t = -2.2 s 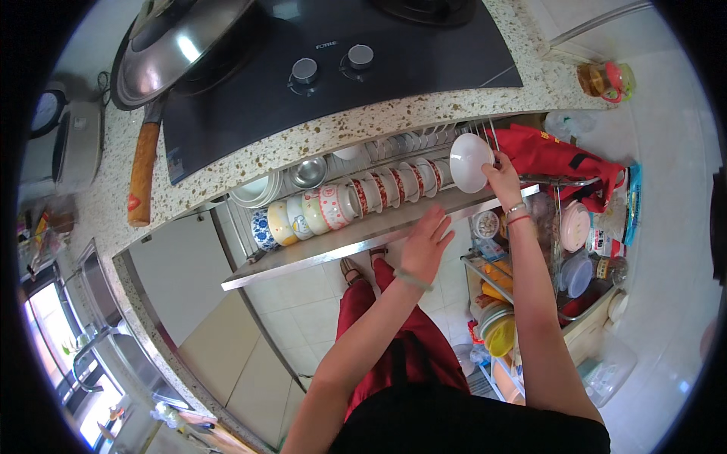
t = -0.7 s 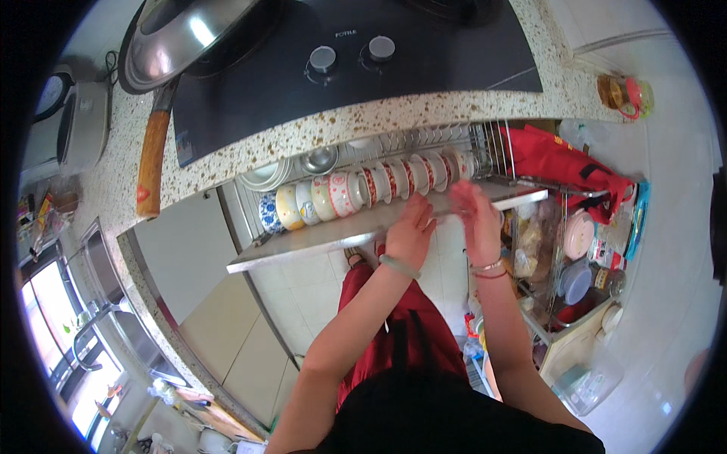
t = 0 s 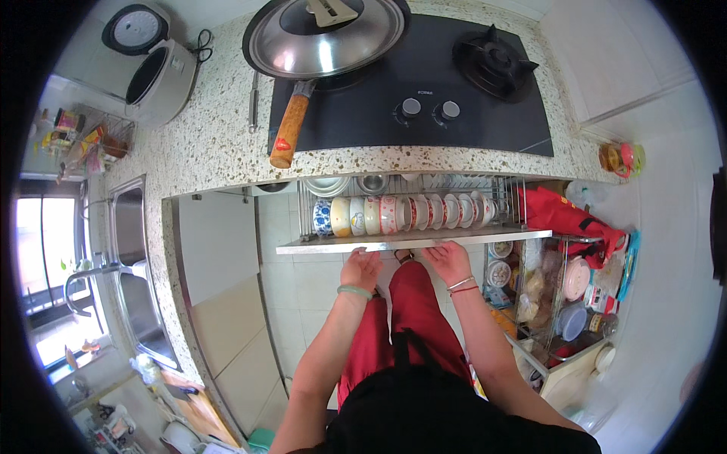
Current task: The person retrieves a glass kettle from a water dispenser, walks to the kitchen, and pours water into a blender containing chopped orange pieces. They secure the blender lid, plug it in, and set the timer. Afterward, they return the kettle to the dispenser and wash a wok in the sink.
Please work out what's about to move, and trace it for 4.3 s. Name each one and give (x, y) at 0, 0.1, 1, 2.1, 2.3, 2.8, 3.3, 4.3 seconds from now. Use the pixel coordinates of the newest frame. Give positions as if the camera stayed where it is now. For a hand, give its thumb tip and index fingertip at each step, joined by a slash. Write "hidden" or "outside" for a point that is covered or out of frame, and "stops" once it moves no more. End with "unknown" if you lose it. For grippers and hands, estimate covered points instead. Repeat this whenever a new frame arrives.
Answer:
left hand: (363, 256)/(361, 246) (363, 251)/(359, 242) (364, 185)/(358, 184) (228, 431)/(216, 415) outside outside outside outside
right hand: (441, 241)/(438, 240) (441, 237)/(438, 237) (438, 189)/(432, 173) (200, 367)/(195, 377) (204, 428)/(206, 436) outside outside outside

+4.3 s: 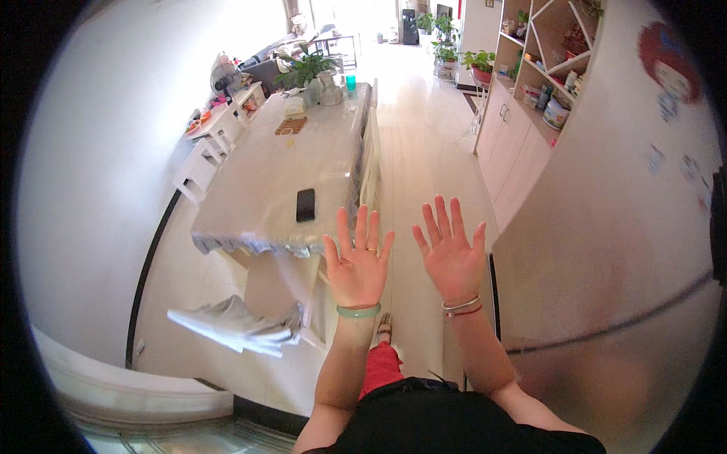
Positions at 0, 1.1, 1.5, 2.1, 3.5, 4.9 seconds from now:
left hand: (324, 237)/(341, 209) (398, 55)/(401, 51) (397, 40)/(400, 37) (393, 26)/(396, 24) (385, 18)/(387, 18) (380, 13)/(382, 12)
right hand: (486, 222)/(454, 198) (448, 55)/(435, 50) (438, 42)/(428, 39) unknown

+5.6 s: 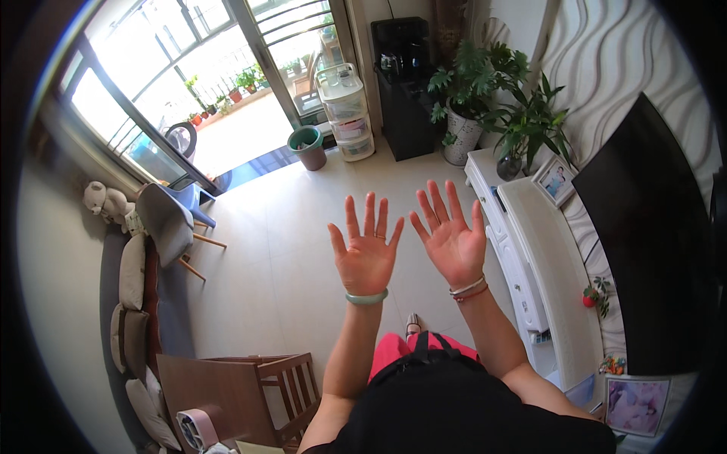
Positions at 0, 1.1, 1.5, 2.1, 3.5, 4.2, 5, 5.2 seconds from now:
glass kettle with black lid and handle: (390, 66) (390, 66) (390, 66) (397, 67) (443, 65) (500, 184) outside outside
left hand: (330, 225)/(348, 196) (368, 61)/(378, 58) (380, 66)/(388, 67) (379, 66)/(381, 71) (432, 58)/(439, 57) (511, 164)/(519, 189) outside outside

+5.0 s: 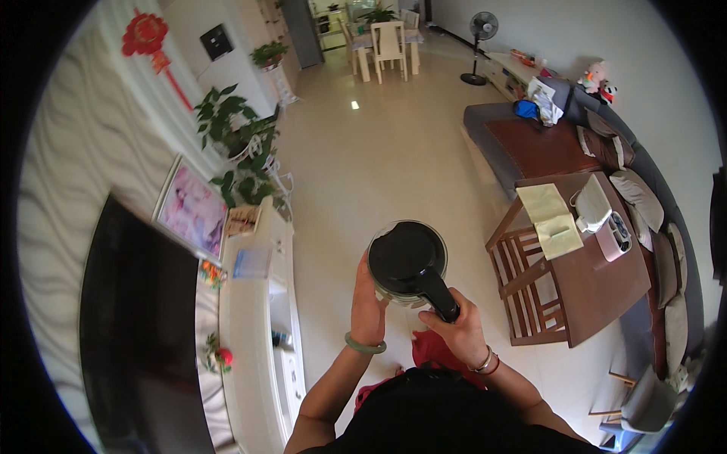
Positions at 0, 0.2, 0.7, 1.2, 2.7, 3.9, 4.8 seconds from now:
glass kettle with black lid and handle: (408, 263) (415, 175) (373, 80) (364, 42) (320, 19) (319, 12) (327, 8)
left hand: (368, 270)/(376, 248) (397, 195)/(390, 178) (361, 98)/(359, 95) (351, 52)/(356, 53) (318, 25)/(316, 24) (315, 15)/(317, 16) (323, 10)/(326, 11)
right hand: (421, 313)/(436, 311) (427, 227)/(441, 226) (387, 104)/(392, 104) (370, 59)/(376, 59) (324, 26)/(327, 26) (321, 17)/(323, 17) (328, 12)/(330, 12)

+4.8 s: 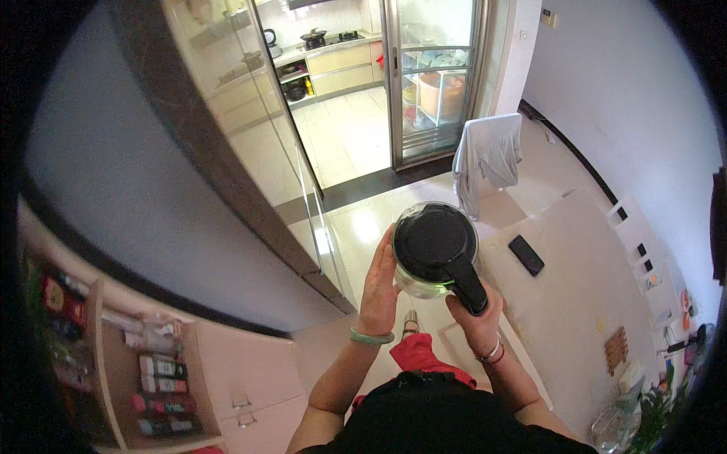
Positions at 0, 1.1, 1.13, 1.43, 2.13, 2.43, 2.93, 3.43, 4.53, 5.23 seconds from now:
glass kettle with black lid and handle: (434, 249) (358, 70) (356, 68) (334, 57) (290, 51) (270, 50) (247, 56) (237, 61) (227, 64) (227, 63)
left hand: (385, 249)/(394, 227) (336, 70)/(344, 71) (335, 69)/(343, 70) (317, 62)/(322, 63) (279, 57)/(280, 59) (262, 55)/(259, 60) (248, 56)/(241, 62) (242, 59)/(235, 66) unknown
right hand: (447, 298)/(455, 291) (369, 80)/(371, 79) (367, 78)/(370, 77) (345, 58)/(349, 60) (305, 40)/(305, 51) (282, 39)/(282, 47) (251, 42)/(256, 48) (237, 46)/(238, 51) (220, 51)/(224, 54) (219, 53)/(224, 55)

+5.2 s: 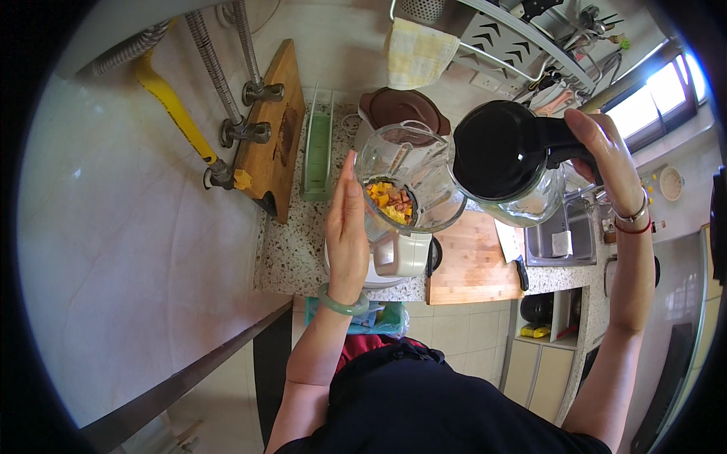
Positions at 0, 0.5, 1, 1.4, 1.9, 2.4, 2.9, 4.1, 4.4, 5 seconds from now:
right hand: (571, 109)/(569, 150) (562, 104)/(570, 153) (553, 103)/(566, 151) (552, 102)/(567, 149) (548, 102)/(568, 150) (546, 98)/(558, 143) (554, 85)/(561, 134) (545, 94)/(566, 141) (544, 100)/(561, 145) (583, 98)/(568, 116)

